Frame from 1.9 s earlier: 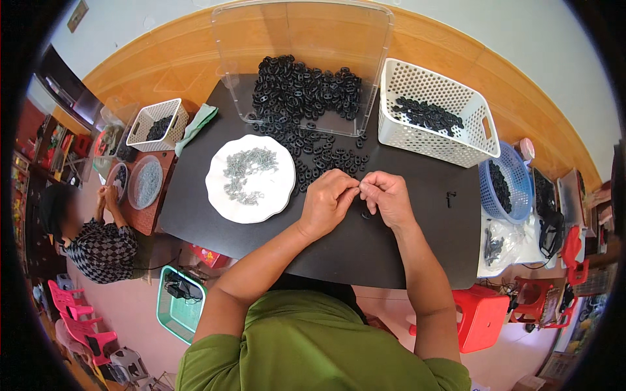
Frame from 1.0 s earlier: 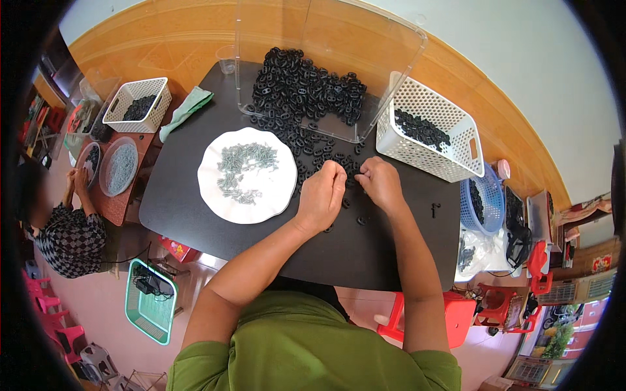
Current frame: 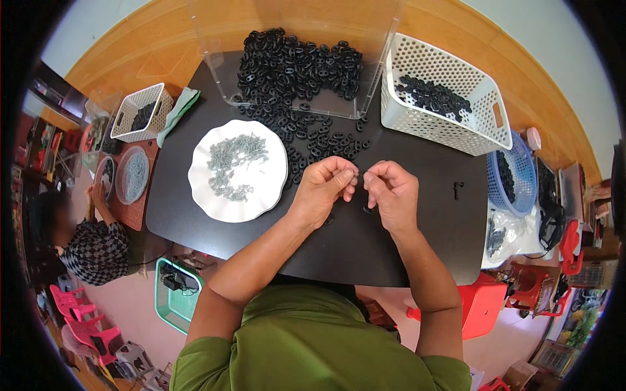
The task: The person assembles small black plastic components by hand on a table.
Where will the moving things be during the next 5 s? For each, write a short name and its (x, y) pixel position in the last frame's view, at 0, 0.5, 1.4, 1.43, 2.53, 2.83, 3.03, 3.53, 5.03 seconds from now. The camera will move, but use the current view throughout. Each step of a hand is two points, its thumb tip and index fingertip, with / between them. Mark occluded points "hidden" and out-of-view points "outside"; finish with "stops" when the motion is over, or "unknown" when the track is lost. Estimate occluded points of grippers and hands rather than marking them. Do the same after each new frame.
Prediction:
black plastic oval piece: (366, 177) (364, 175) (361, 175) (360, 176) (401, 145) (397, 146) (388, 154) (373, 171) (366, 171)
black plastic oval ring: hidden hidden hidden hidden hidden (370, 162) (359, 162) (355, 170) (361, 169)
small metal spring: (356, 175) (357, 169) (358, 172) (358, 173) (397, 142) (392, 142) (382, 151) (366, 170) hidden
left hand: (351, 172)/(355, 173) (351, 170)/(354, 173) (353, 173)/(355, 173) (353, 173)/(355, 173) (366, 178)/(364, 169) (364, 161)/(361, 159) (355, 163)/(358, 167) (347, 171)/(356, 170) (357, 171)/(362, 173)
right hand: (368, 174)/(368, 178) (364, 177)/(368, 182) (364, 176)/(367, 181) (364, 176)/(366, 181) (404, 144)/(401, 151) (400, 144)/(397, 150) (389, 153)/(388, 158) (374, 173)/(375, 180) (370, 173)/(372, 180)

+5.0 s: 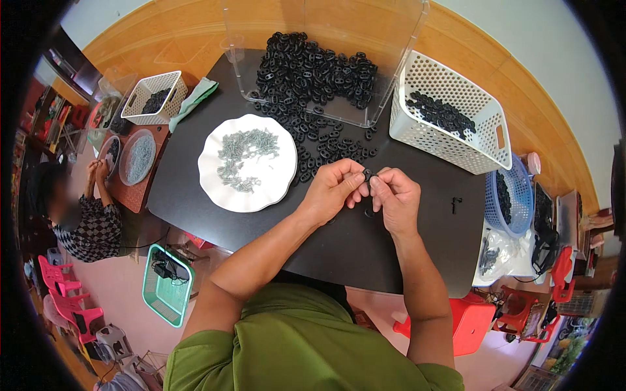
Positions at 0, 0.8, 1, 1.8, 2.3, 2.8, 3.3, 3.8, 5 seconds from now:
black plastic oval piece: (371, 177) (372, 179) (371, 181) (372, 186) (444, 138) hidden hidden hidden hidden
black plastic oval ring: (367, 175) (367, 177) (367, 179) (369, 186) (443, 138) hidden hidden hidden hidden
left hand: (362, 176)/(367, 178) (364, 180)/(366, 185) (363, 181)/(363, 187) (366, 190)/(368, 197) (354, 162)/(361, 166) (334, 149)/(341, 151) (323, 146)/(334, 149) (357, 174)/(359, 167) (361, 180)/(358, 180)
right hand: (375, 179)/(375, 186) (372, 183)/(373, 187) (370, 187)/(374, 189) (368, 192)/(368, 180) (446, 143)/(448, 138) (375, 188)/(378, 185) (363, 181)/(368, 173) (370, 175)/(367, 176) (370, 170)/(372, 165)

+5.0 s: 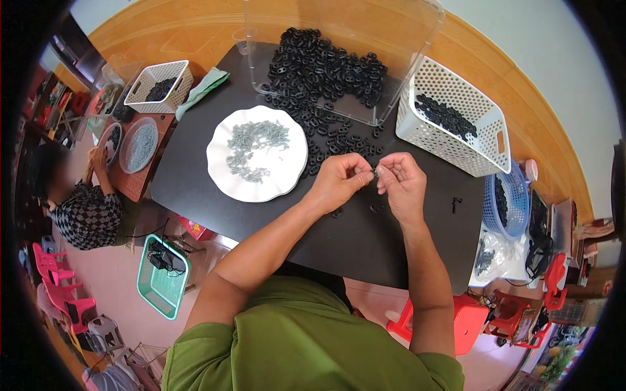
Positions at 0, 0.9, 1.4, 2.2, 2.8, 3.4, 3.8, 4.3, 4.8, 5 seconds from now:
black plastic oval piece: (377, 172) (376, 166) (375, 166) (368, 173) (365, 173) (367, 170) (366, 173) (391, 157) (389, 158) (392, 164)
black plastic oval ring: (361, 189) (361, 189) (361, 189) hidden hidden hidden hidden hidden (364, 184) (368, 176)
small metal spring: hidden hidden hidden (363, 173) (362, 172) (364, 167) (363, 171) (386, 153) (384, 156) (388, 162)
left hand: (371, 176)/(368, 176) (280, 159)/(281, 153) (288, 149)/(286, 149) (358, 169)/(362, 171) (359, 170)/(362, 172) (359, 164)/(365, 164) (359, 169)/(361, 169) (361, 191)/(358, 178) (360, 185)/(359, 178) (363, 182)/(363, 175)
right hand: (380, 166)/(383, 162) (381, 162)/(380, 167) (377, 166)/(376, 170) (372, 172)/(372, 178) (366, 174)/(370, 181) (372, 170)/(372, 175) (370, 172)/(370, 177) (397, 156)/(395, 163) (393, 157)/(391, 164) (397, 162)/(396, 168)

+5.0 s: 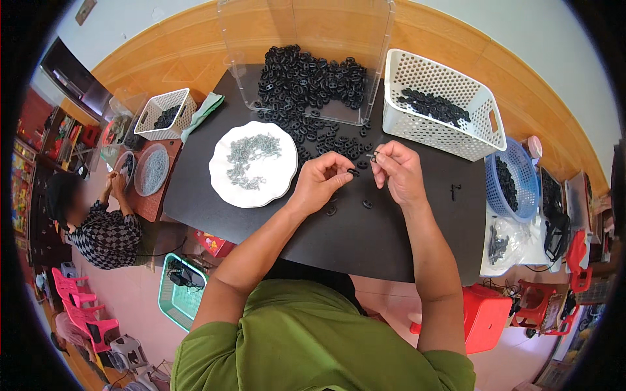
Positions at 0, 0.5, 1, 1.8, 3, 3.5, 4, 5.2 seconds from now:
black plastic oval piece: (375, 156) (366, 165) (361, 165) (359, 167) (352, 169) (353, 167) (353, 175) hidden
black plastic oval ring: (353, 172) (350, 172) (345, 163) (345, 163) (347, 168) (349, 167) (348, 175) hidden
small metal spring: (370, 155) (361, 167) (355, 164) (353, 166) hidden hidden hidden hidden
left hand: (351, 179)/(350, 172) (350, 175)/(349, 170) (342, 165)/(346, 163) (344, 168)/(351, 157) (345, 173)/(352, 162) (347, 172)/(352, 155) (348, 176)/(347, 156) (348, 159)/(348, 157)
right hand: (379, 154)/(379, 160) (371, 163)/(370, 168) (365, 165)/(364, 169) (361, 167)/(363, 172) (354, 171)/(357, 177) (356, 169)/(357, 167) (354, 179)/(347, 168) (388, 156)/(389, 150)

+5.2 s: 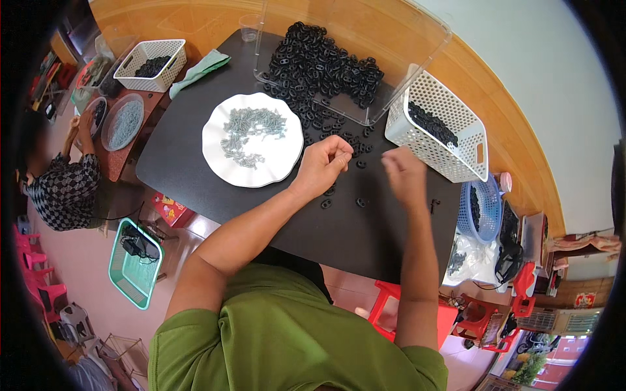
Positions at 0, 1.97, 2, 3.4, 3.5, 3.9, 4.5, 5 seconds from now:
left hand: (349, 156)/(350, 154) (363, 176)/(359, 177) (364, 178)/(359, 180) (367, 186)/(370, 173) (365, 183)/(367, 171) (366, 185)/(372, 170) (369, 188)/(373, 172) (370, 188)/(373, 175)
right hand: (386, 161)/(389, 157) (361, 183)/(362, 166) (362, 184)/(363, 166) (272, 138)/(271, 136) (276, 137)/(273, 136) (278, 131)/(275, 131) stops

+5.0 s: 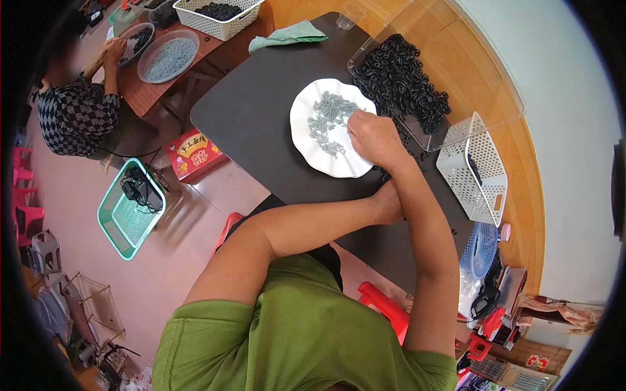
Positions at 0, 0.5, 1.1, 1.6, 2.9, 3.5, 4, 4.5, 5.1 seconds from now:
black plastic oval piece: hidden hidden hidden hidden (431, 188) (424, 189) (419, 189) (418, 189) (424, 186)
small metal spring: hidden hidden (425, 186) (411, 194) (415, 186) (415, 188) (415, 186) (415, 186) (420, 182)
left hand: (415, 206)/(421, 195) (414, 206)/(421, 196) (420, 197)/(418, 189) (409, 194)/(405, 193) (416, 184)/(413, 185) (415, 184)/(411, 186) (414, 182)/(412, 185) (414, 183)/(412, 186) (415, 179)/(416, 179)
right hand: (355, 132)/(357, 131) (356, 128)/(359, 130) (430, 188)/(430, 189) (414, 200)/(416, 200) (432, 192)/(433, 186) (423, 193)/(424, 184) (417, 193)/(420, 184) (416, 194)/(421, 186) (421, 187)/(424, 180)

